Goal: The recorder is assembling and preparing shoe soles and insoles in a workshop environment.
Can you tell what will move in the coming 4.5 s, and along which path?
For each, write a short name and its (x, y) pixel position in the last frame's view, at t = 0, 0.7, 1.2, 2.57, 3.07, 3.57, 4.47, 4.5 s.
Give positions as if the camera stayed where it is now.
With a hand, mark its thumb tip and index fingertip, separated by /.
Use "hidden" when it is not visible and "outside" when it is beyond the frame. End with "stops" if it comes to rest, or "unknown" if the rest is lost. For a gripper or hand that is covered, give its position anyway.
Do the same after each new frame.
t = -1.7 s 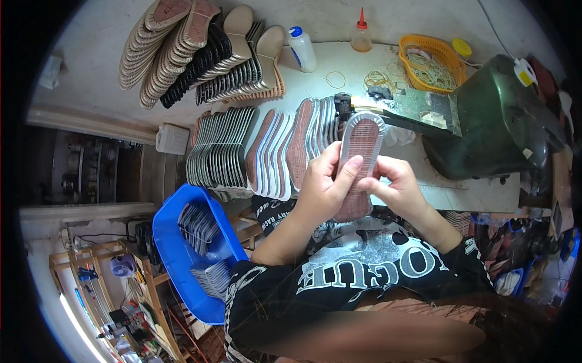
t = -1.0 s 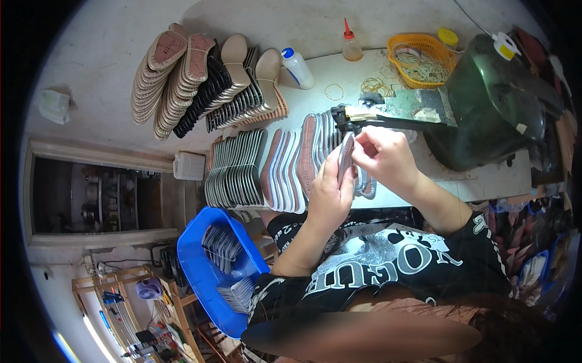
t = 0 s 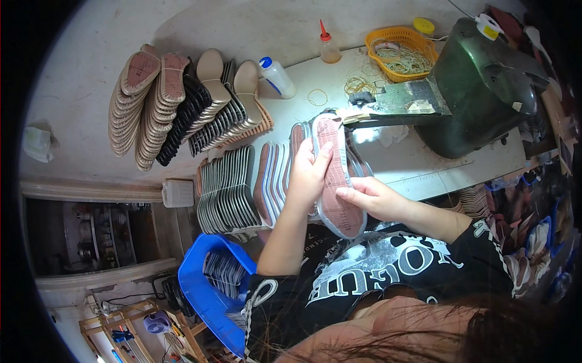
pink insole with silver trim: (336, 174) (351, 158) (330, 150) (315, 160) (320, 167) stops
pink insole with silver trim: (263, 183) (263, 183) (263, 183) (263, 183) (279, 176) (321, 174) (336, 137) (339, 132)
left hand: (323, 142)/(325, 135) (343, 121)/(345, 146) (321, 113)/(326, 133) (277, 177)/(267, 180) (278, 177)/(254, 172) (305, 173)/(307, 162) (329, 104)/(324, 101) (334, 104)/(328, 102)
right hand: (341, 193)/(336, 202) (360, 176)/(349, 192) (333, 175)/(333, 184) (337, 201)/(320, 178) (340, 218)/(326, 188) (333, 188)/(324, 189) (351, 179)/(341, 182) (352, 177)/(341, 180)

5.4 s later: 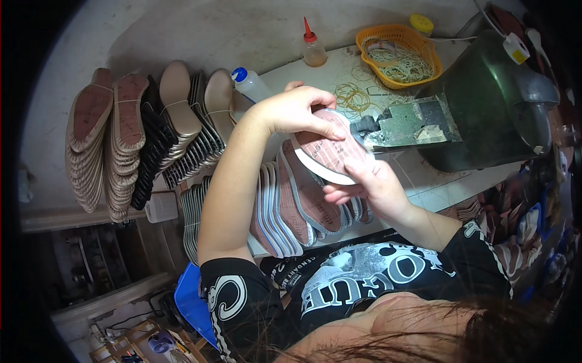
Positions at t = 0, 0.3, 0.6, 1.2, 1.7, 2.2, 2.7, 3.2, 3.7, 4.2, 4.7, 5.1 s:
pink insole with silver trim: (320, 145) (313, 140) (302, 155) (348, 187) (347, 165) (334, 136) (317, 135) (299, 178) (317, 193) (360, 181) (307, 194) (331, 264)
left hand: (336, 140)/(326, 119) (331, 131)/(321, 121) (326, 137)/(307, 134) (338, 144)/(320, 168) (326, 125)/(307, 144) (331, 130)/(340, 98) (327, 131)/(314, 122) (334, 148)/(319, 156) (334, 141)/(329, 156) (341, 130)/(326, 160) (284, 164)/(305, 164) (320, 226)/(345, 231)
right hand: (348, 162)/(331, 167) (348, 152)/(324, 157) (352, 143)/(328, 155) (354, 164)/(344, 172) (356, 218)/(348, 221) (343, 163)/(331, 172) (350, 144)/(327, 158) (352, 141)/(335, 154) (344, 138)/(335, 154) (382, 209)/(368, 206) (327, 259)/(347, 248) (329, 282)/(346, 279)

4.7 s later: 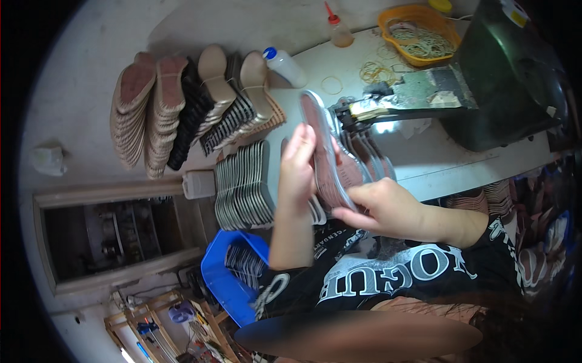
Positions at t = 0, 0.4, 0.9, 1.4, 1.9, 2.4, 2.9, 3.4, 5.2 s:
pink insole with silver trim: (325, 154) (343, 221) (354, 225) (350, 232) (337, 214) (341, 195) (353, 183) (368, 165) (332, 235)
left hand: (305, 127)/(326, 129) (333, 181)/(359, 190) (341, 210)/(350, 202) (355, 241)/(345, 214) (344, 218)/(334, 190) (348, 199)/(338, 175) (339, 146)/(346, 139) (355, 114)/(361, 133) (349, 232)/(340, 200)
right hand: (341, 217)/(362, 211) (340, 241)/(358, 241) (364, 220)/(372, 216) (377, 216)/(372, 202) (348, 202)/(350, 198) (355, 179)/(355, 173) (356, 197)/(346, 194) (368, 165)/(353, 165) (357, 231)/(361, 222)

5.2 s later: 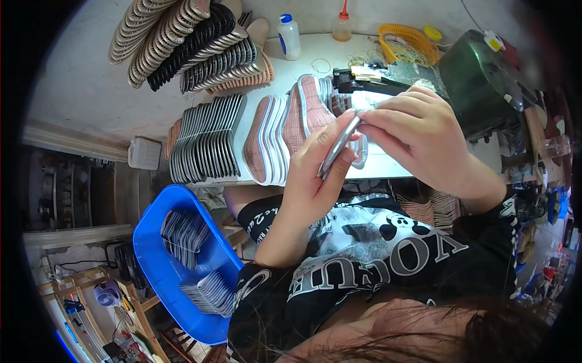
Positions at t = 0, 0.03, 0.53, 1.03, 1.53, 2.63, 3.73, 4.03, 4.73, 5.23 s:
pink insole with silver trim: (339, 146) (340, 146) (330, 144) (313, 170) (317, 172) (328, 174) (329, 173) (336, 177) (336, 194) (334, 185)
left hand: (352, 152)/(350, 116) (350, 152)/(350, 115) (339, 150)/(331, 116) (359, 184)/(359, 127) (375, 201)/(376, 159) (387, 200)/(366, 157) (391, 203)/(363, 160) (390, 215)/(365, 173) (335, 213)/(358, 181) (336, 154)/(333, 150)
right hand: (372, 134)/(378, 124) (371, 135)/(380, 126) (366, 114)/(366, 113) (385, 132)/(381, 149) (388, 156)/(390, 164) (385, 163)/(378, 165) (379, 165)/(380, 177) (362, 184)/(359, 183) (346, 167)/(338, 164) (349, 155)/(352, 153)

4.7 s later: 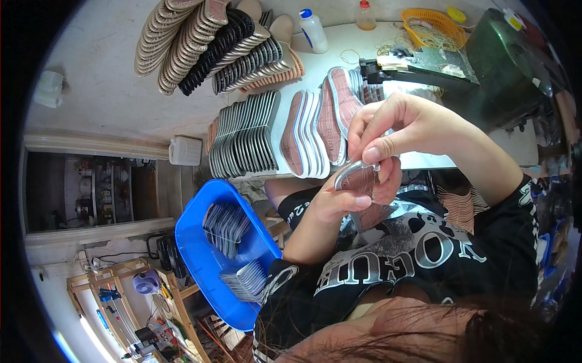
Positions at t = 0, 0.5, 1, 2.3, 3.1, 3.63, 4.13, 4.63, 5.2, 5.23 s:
pink insole with silver trim: (362, 189) (362, 180) (363, 180) (360, 180) (326, 147) (319, 144) (312, 154) (313, 160) (304, 157) (305, 156)
left hand: (360, 208)/(385, 175) (362, 149)/(361, 144) (369, 151)/(364, 143) (325, 142)/(369, 146) (386, 217)/(350, 135) (382, 202)/(381, 178) (370, 203)/(376, 194) (358, 188)/(357, 185) (359, 164)/(360, 160) (360, 164)/(361, 158)
right hand: (369, 162)/(362, 160) (374, 150)/(378, 147) (382, 156)/(379, 159) (382, 169)/(380, 160) (395, 171)/(375, 130) (394, 179)/(375, 149) (389, 195)/(378, 168) (391, 175)/(393, 143) (380, 168)/(379, 148) (380, 166)/(378, 145)

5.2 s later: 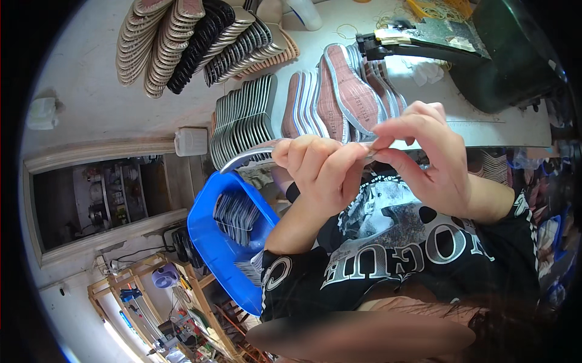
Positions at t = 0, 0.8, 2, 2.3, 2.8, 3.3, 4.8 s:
pink insole with silver trim: (300, 150) (298, 142) (341, 131) (320, 130) (283, 139) (280, 137) (301, 158)
white plastic bottle with blue cap: (305, 13) (305, 13) (305, 13) (305, 13) (318, 5) (291, 13) (277, 81)
left hand: (362, 152)/(362, 148) (358, 157)/(360, 155) (342, 108)/(341, 105) (307, 107)/(310, 88) (254, 135)/(277, 115) (257, 134)/(270, 108) (271, 148)/(283, 127)
right hand: (384, 156)/(379, 135) (381, 154)/(382, 162) (344, 92)/(365, 90) (318, 80)/(325, 77) (322, 13)/outside (288, 20)/outside (306, 95)/(272, 65)

